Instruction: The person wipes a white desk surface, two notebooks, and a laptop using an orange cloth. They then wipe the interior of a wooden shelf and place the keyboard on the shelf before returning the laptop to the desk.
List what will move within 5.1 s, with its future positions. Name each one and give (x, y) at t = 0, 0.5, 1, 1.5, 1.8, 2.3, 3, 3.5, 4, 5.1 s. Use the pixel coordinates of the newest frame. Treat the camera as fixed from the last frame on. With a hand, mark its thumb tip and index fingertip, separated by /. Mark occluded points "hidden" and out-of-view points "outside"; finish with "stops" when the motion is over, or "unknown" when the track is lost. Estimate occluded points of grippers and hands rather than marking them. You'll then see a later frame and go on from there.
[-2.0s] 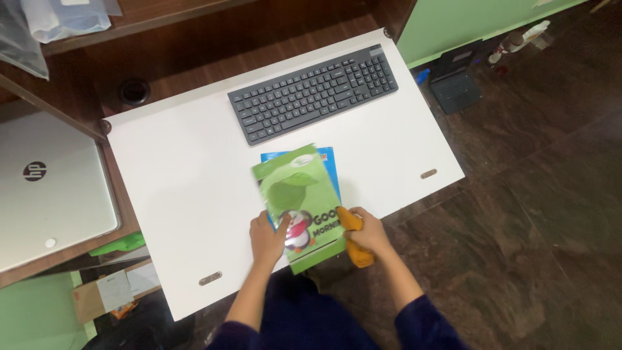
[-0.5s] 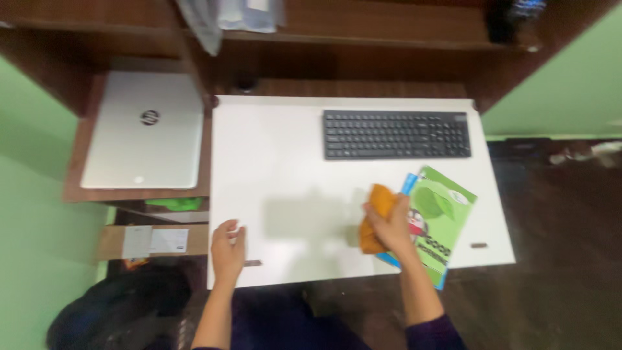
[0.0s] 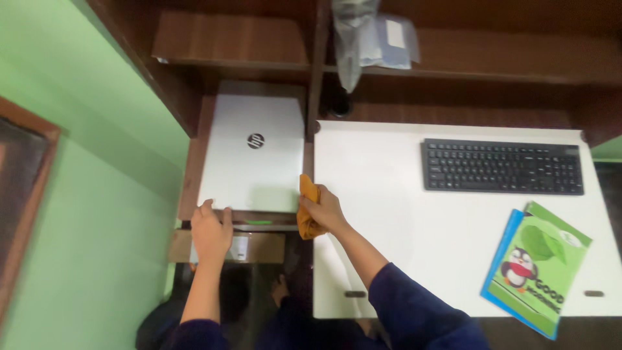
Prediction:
orange cloth: (308, 207) (290, 198) (289, 200) (287, 198) (287, 198) (293, 202) (353, 268) (439, 303) (461, 295) (443, 269)
silver HP laptop: (254, 148) (254, 148) (254, 148) (254, 148) (254, 148) (251, 153) (284, 218) (374, 237) (391, 239) (394, 236)
left hand: (228, 209)/(209, 200) (233, 191)/(214, 174) (194, 195)/(191, 195) (214, 232)/(201, 220) (201, 212)/(183, 203) (204, 182)/(198, 197) (244, 275)/(235, 281) (339, 286)/(327, 288) (354, 287)/(342, 303) (359, 268)/(355, 248)
right hand: (301, 196)/(310, 191) (283, 185)/(294, 183) (283, 188)/(295, 183) (282, 188)/(295, 181) (280, 187)/(294, 182) (279, 192)/(293, 184) (339, 268)/(346, 234) (427, 301)/(434, 266) (448, 282)/(461, 262) (439, 270)/(441, 246)

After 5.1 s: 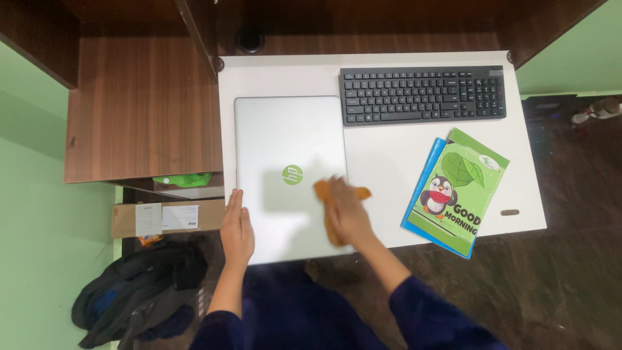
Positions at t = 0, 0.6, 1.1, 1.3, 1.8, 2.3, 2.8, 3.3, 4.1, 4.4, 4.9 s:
orange cloth: (334, 204) (275, 191) (328, 182) (279, 197) (265, 111) (322, 141) (335, 201) (334, 202) (265, 208) (271, 158) (296, 161)
left hand: (244, 209)/(240, 190) (251, 207)/(241, 186) (248, 205)/(232, 184) (243, 203)/(228, 184) (248, 202)/(231, 182) (247, 204)/(230, 185) (250, 209)/(233, 206) (250, 211)/(235, 210) (245, 216)/(244, 220) (256, 221)/(252, 222) (287, 204)/(287, 197)
right hand: (330, 205)/(332, 181) (269, 203)/(257, 178) (324, 182)/(335, 162) (267, 212)/(269, 184) (260, 121)/(255, 96) (318, 138)/(332, 117) (332, 201)/(349, 184) (330, 197)/(349, 183) (252, 229)/(246, 206) (255, 177)/(267, 149) (290, 171)/(294, 137)

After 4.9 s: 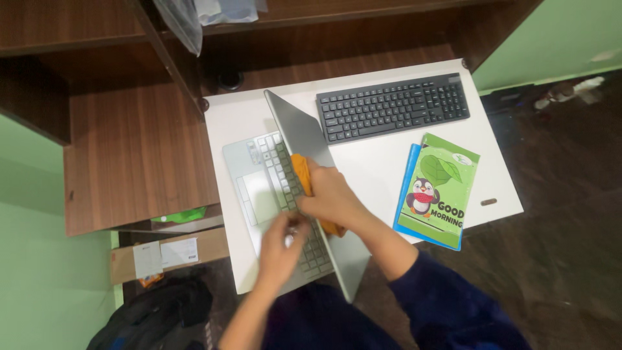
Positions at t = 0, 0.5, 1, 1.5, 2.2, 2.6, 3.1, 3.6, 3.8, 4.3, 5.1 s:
orange cloth: (309, 187) (347, 168) (324, 158) (325, 119) (333, 120) (323, 151) (378, 206) (313, 191) (384, 218) (313, 236) (359, 254)
silver HP laptop: (296, 202) (313, 198) (298, 202) (299, 194) (309, 183) (311, 176) (306, 175) (310, 175) (316, 172) stops
left hand: (304, 228)/(302, 222) (229, 165)/(217, 150) (216, 213)/(208, 209) (218, 241)/(211, 239) (273, 120)/(278, 86) (279, 90)/(292, 70) (279, 95)/(294, 66) (289, 108)/(297, 74) (283, 124)/(286, 92) (263, 222)/(262, 198) (255, 221)/(255, 198)
right hand: (305, 197)/(303, 165) (341, 184)/(324, 159) (338, 172)/(305, 143) (345, 133)/(315, 122) (303, 128)/(306, 126) (314, 166)/(299, 150) (366, 201)/(372, 179) (298, 190)/(302, 165) (385, 211)/(399, 200) (301, 243)/(301, 225) (346, 255)/(352, 240)

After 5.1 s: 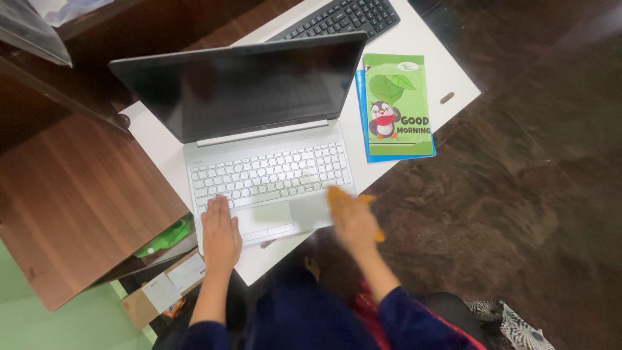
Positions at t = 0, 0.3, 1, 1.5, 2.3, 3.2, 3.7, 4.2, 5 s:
orange cloth: (350, 206) (380, 176) (365, 196) (351, 224) (258, 182) (279, 156) (344, 136) (368, 215) (384, 164)
silver HP laptop: (262, 146) (262, 146) (272, 179) (277, 186) (275, 189) (275, 189) (275, 189) (276, 188) (254, 168)
left hand: (235, 218)/(225, 196) (230, 157)/(213, 118) (225, 227)/(230, 204) (238, 252)/(247, 230) (244, 202)/(235, 176) (252, 199)/(235, 176) (254, 198)/(234, 175) (266, 255)/(255, 215) (216, 213)/(223, 186)
right hand: (338, 213)/(338, 196) (386, 172)/(395, 153) (342, 209)/(336, 184) (334, 233)/(328, 214) (247, 195)/(248, 170) (267, 165)/(266, 154) (331, 138)/(340, 121) (358, 206)/(369, 196) (372, 139)/(370, 137)

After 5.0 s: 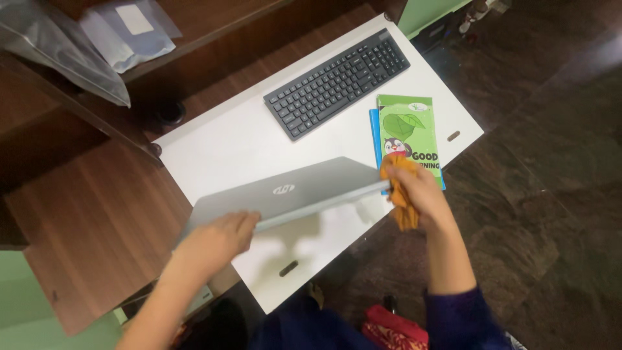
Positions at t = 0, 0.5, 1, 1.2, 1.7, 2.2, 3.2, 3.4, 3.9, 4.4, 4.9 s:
orange cloth: (401, 192) (254, 174) (346, 156) (270, 191) (337, 193) (398, 212) (424, 173) (422, 171) (419, 161) (229, 251) (131, 229)
silver HP laptop: (287, 196) (295, 152) (285, 154) (287, 155) (293, 165) (303, 214) (331, 190) (334, 190) (336, 187) (336, 199) (336, 199)
left hand: (247, 239)/(254, 213) (233, 172)/(228, 149) (226, 169)/(216, 152) (234, 171)/(221, 150) (248, 191)/(245, 171) (285, 276)/(290, 254) (330, 251)/(333, 234) (329, 249)/(335, 233) (326, 247)/(336, 229) (186, 296)/(161, 287) (69, 284)/(41, 274)
right hand: (390, 169)/(387, 167) (244, 189)/(251, 167) (339, 157)/(361, 149) (257, 201)/(279, 185) (334, 199)/(330, 188) (384, 188)/(376, 175) (411, 169)/(421, 153) (410, 169)/(420, 152) (410, 166)/(421, 150) (226, 250)/(223, 222) (125, 242)/(138, 214)

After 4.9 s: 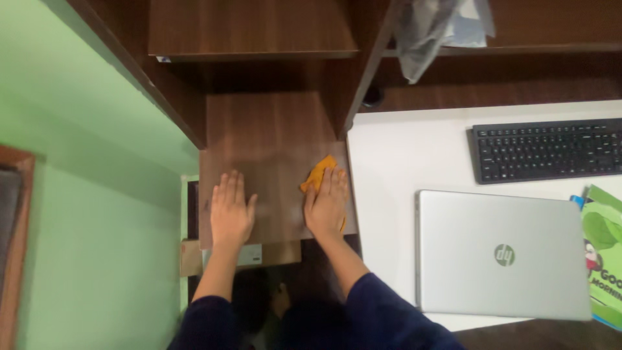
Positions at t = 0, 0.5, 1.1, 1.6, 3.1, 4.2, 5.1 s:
orange cloth: (321, 178) (286, 151) (286, 119) (299, 110) (290, 133) (253, 167) (300, 174)
left hand: (254, 196)/(239, 174) (246, 191)/(237, 171) (252, 170)/(241, 156) (250, 165)/(242, 151) (216, 177)/(206, 160) (218, 178)/(217, 165) (280, 182)/(288, 168)
right hand: (311, 186)/(331, 168) (276, 164)/(287, 144) (290, 107)/(293, 94) (304, 90)/(312, 90) (294, 120)/(306, 105) (248, 159)/(231, 154) (303, 182)/(294, 168)

